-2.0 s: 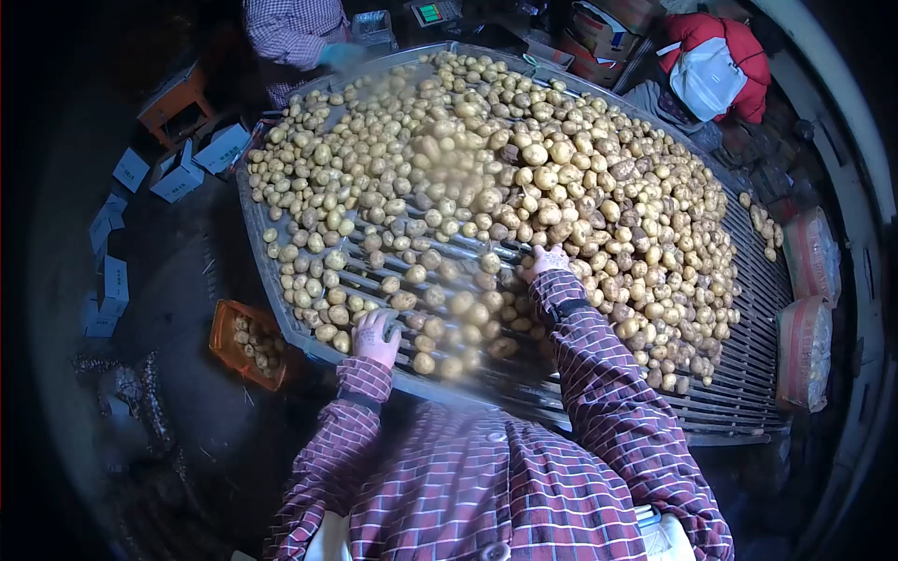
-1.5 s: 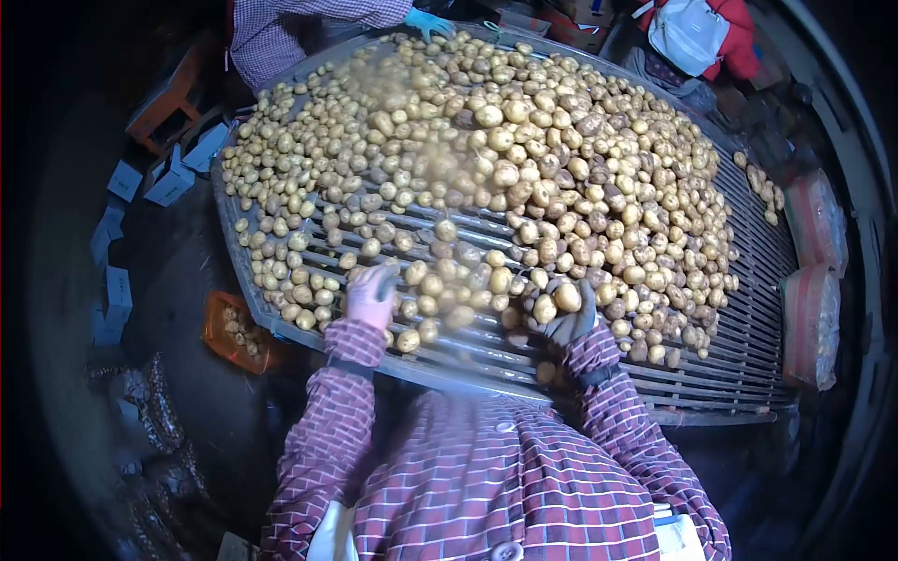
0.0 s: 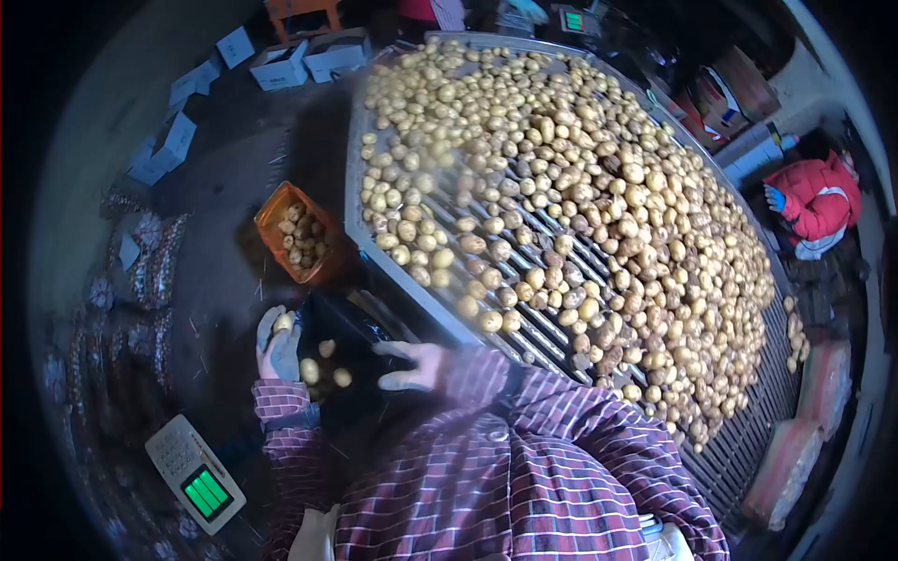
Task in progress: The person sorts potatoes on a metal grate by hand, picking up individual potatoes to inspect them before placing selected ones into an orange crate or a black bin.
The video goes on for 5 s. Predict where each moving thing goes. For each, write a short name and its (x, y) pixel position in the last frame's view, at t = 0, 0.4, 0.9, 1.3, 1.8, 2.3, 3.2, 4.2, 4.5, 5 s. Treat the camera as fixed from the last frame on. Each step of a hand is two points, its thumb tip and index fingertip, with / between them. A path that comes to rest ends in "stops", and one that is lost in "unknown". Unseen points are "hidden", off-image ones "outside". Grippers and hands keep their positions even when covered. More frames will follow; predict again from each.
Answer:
small yellow potato: (282, 324) (457, 252) hidden hidden hidden hidden hidden hidden hidden hidden
left hand: (281, 330)/(277, 311) (464, 262)/(467, 241) (540, 299)/(552, 291) (518, 300)/(532, 275) (518, 301)/(531, 280) (519, 301)/(529, 280) (519, 301)/(529, 283) (519, 299)/(529, 279) (555, 339)/(565, 328) (592, 352)/(596, 323)
right hand: (384, 386)/(378, 347) (588, 370)/(593, 359) (597, 396)/(605, 383) (564, 329)/(589, 300) (615, 311)/(622, 300) (635, 331)/(646, 306) (645, 332)/(643, 331) (618, 339)/(620, 325) (594, 342)/(593, 327) (613, 387)/(620, 355)

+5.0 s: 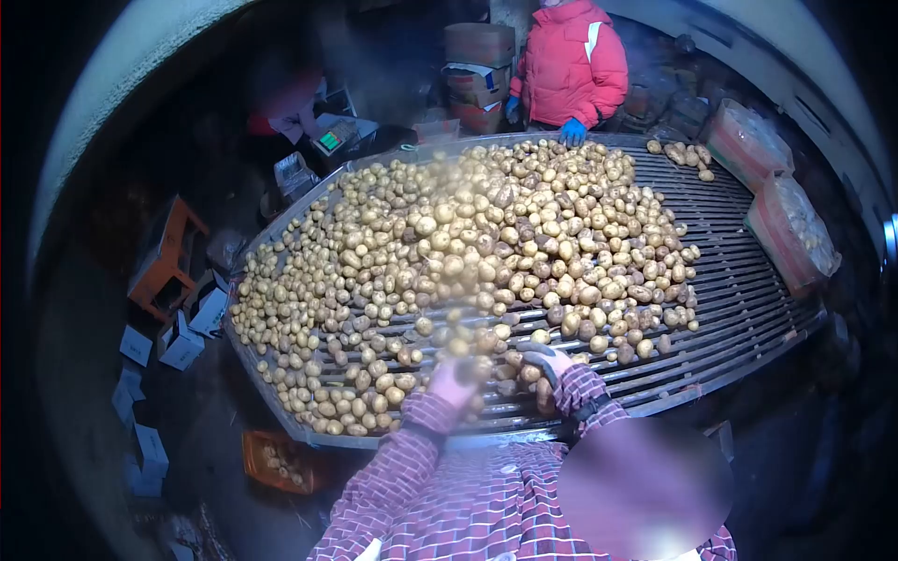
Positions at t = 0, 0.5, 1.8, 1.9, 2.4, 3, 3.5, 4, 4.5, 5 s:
handful of brown potatoes: (530, 373) (606, 402) hidden hidden hidden hidden hidden hidden hidden hidden
left hand: (486, 380)/(474, 358) (526, 391)/(526, 365) (407, 418)/(404, 408) (407, 418)/(404, 408) (408, 416)/(406, 406) (408, 413)/(401, 402) (408, 394)/(415, 384) (398, 396)/(409, 391) (412, 397)/(402, 376) (393, 382)/(406, 372)
right hand: (534, 384)/(516, 359) (591, 400)/(591, 384) (614, 326)/(614, 318) (583, 323)/(581, 316) (464, 273)/(466, 251) (450, 326)/(448, 300) (431, 364)/(433, 348) (417, 231)/(421, 212) (446, 288)/(456, 264) (444, 348)/(436, 350)

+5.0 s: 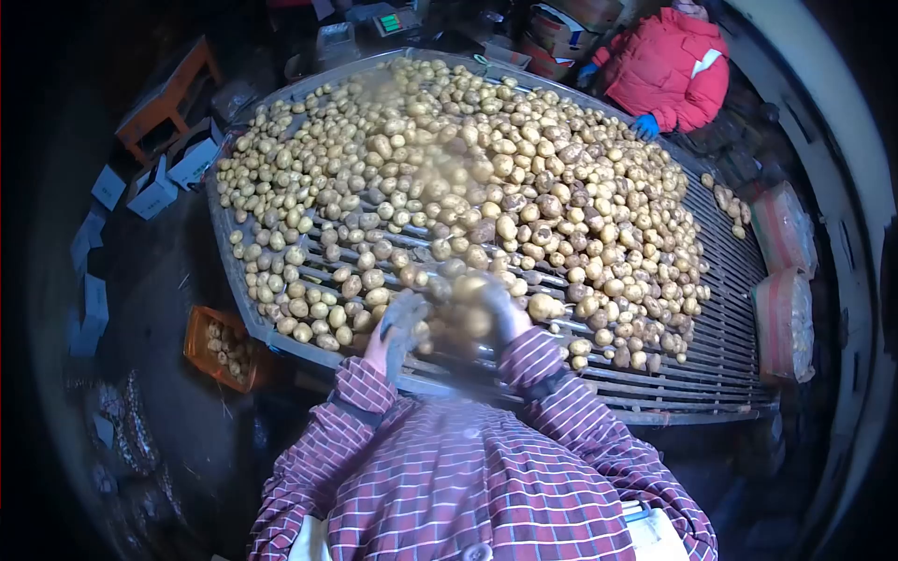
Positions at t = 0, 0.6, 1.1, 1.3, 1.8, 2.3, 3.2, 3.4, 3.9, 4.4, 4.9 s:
pair of round yellow potatoes: (421, 337) (379, 364) (387, 359) (370, 358) (336, 366) (281, 439) hidden hidden hidden hidden hidden
large yellow potato: hidden hidden (539, 291) (527, 255) (489, 249) (270, 414) hidden hidden hidden hidden hidden
handful of yellow potatoes: hidden hidden hidden hidden hidden hidden hidden hidden (483, 279) (486, 295) (489, 312)
left hand: (403, 308)/(417, 299) (350, 329)/(390, 334) (371, 329)/(394, 327) (346, 329)/(373, 327) (321, 345)/(338, 330) (254, 440)/(267, 422) (424, 353)/(438, 306) (369, 321)/(367, 287) (319, 303)/(312, 282) (390, 311)/(396, 278) (445, 296)/(445, 271)
right hand: (473, 287)/(456, 284) (496, 290)/(495, 269) (539, 300)/(545, 280) (515, 266)/(529, 246) (473, 247)/(463, 246) (272, 412)/(269, 405) (526, 372)/(533, 357) (498, 319)/(503, 307) (496, 272)/(483, 261) (415, 323)/(415, 309) (507, 286)/(473, 282)

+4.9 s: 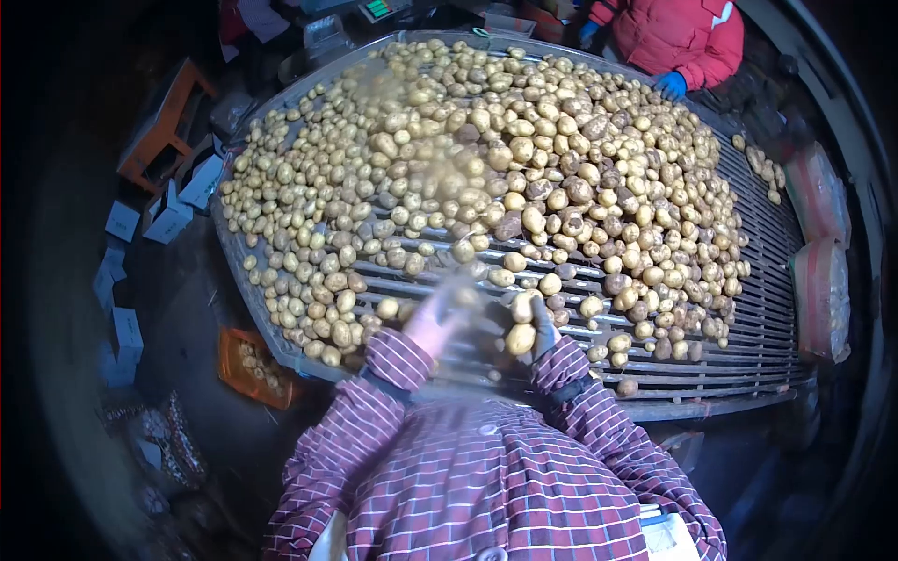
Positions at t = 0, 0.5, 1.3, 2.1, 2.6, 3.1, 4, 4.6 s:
handful of yellow potatoes: (521, 327) (554, 315) (521, 288) (416, 371) (329, 466) hidden hidden hidden
left hand: (471, 314)/(469, 285) (501, 240)/(514, 217) (455, 204)/(470, 178) (424, 361)/(418, 334) (312, 462)/(323, 446) (309, 450)/(310, 428) (406, 365)/(397, 306) (476, 387)/(497, 350)
right hand: (538, 297)/(501, 293) (560, 292)/(532, 287) (509, 297)/(510, 279) (412, 395)/(397, 349) (354, 378)/(343, 365) (327, 428)/(314, 384) (438, 340)/(439, 297) (581, 370)/(607, 344)

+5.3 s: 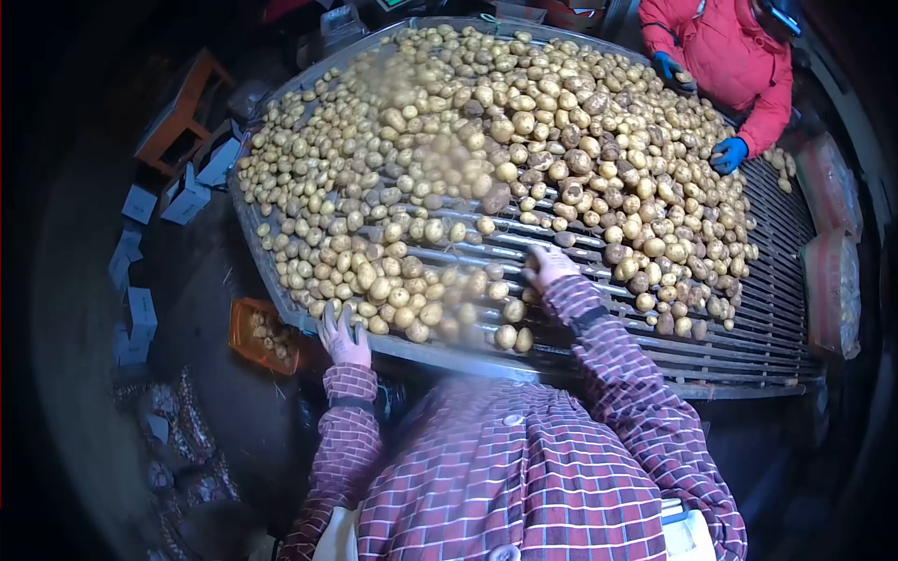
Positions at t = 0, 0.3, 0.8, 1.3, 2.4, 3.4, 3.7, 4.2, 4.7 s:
handful of brown potatoes: hidden (518, 280) (568, 321) (628, 364) hidden hidden hidden hidden hidden
handful of pale yellow potatoes: hidden hidden hidden hidden hidden (643, 324) (555, 350) (564, 354) (545, 347)
left hand: (361, 327)/(348, 307) (366, 319)/(360, 300) (432, 261)/(428, 241) (618, 367)/(639, 321) (570, 371)/(579, 352) (568, 319)/(583, 316) (543, 316)/(571, 325) (566, 349)/(579, 329) (552, 349)/(558, 323)
right hand: (526, 275)/(535, 253) (515, 256)/(504, 263) (572, 292)/(561, 292) (647, 358)/(627, 342) (717, 347)/(719, 340) (636, 331)/(642, 309) (638, 307)/(651, 298) (650, 251)/(663, 233) (662, 269)/(661, 260)

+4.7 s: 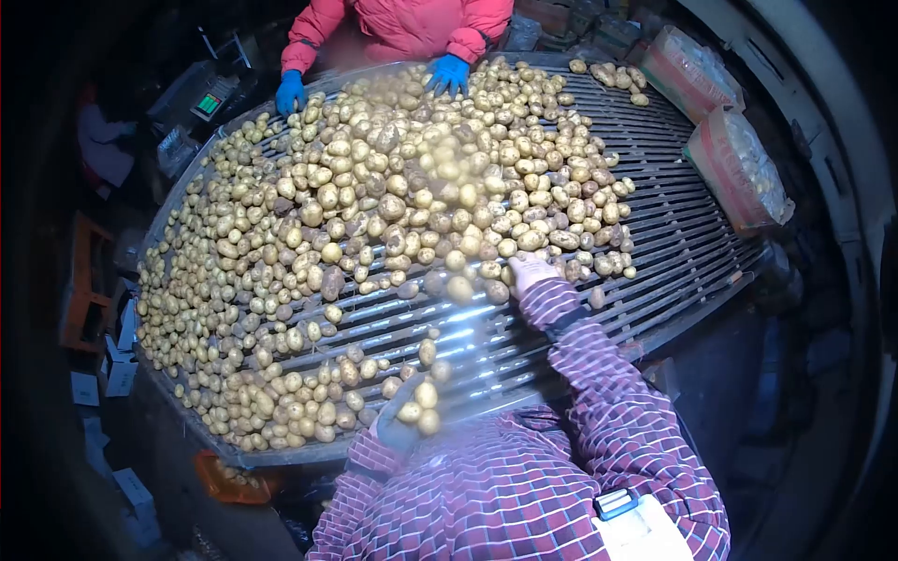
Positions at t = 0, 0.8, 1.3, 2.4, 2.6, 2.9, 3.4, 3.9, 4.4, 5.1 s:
handful of pale yellow potatoes: (421, 408) (330, 476) (314, 539) hidden hidden hidden hidden hidden hidden hidden
handful of tan potatoes: hidden (411, 305) (289, 540) hidden hidden hidden hidden hidden hidden hidden
left hand: (426, 408)/(425, 379) (322, 480)/(319, 443) (301, 548)/(296, 539) (329, 428)/(321, 410) (301, 448)/(261, 429) (305, 449)/(262, 427) (262, 397)/(224, 365) (204, 336)/(184, 317) (174, 311)/(170, 289) (245, 280)/(228, 257)
right hand: (513, 271)/(510, 261) (405, 316)/(401, 299) (295, 527)/(269, 496) (317, 389)/(323, 345) (411, 397)/(374, 350) (363, 414)/(319, 376) (294, 395)/(262, 367) (222, 343)/(208, 313) (212, 323)/(203, 300) (276, 308)/(281, 299)

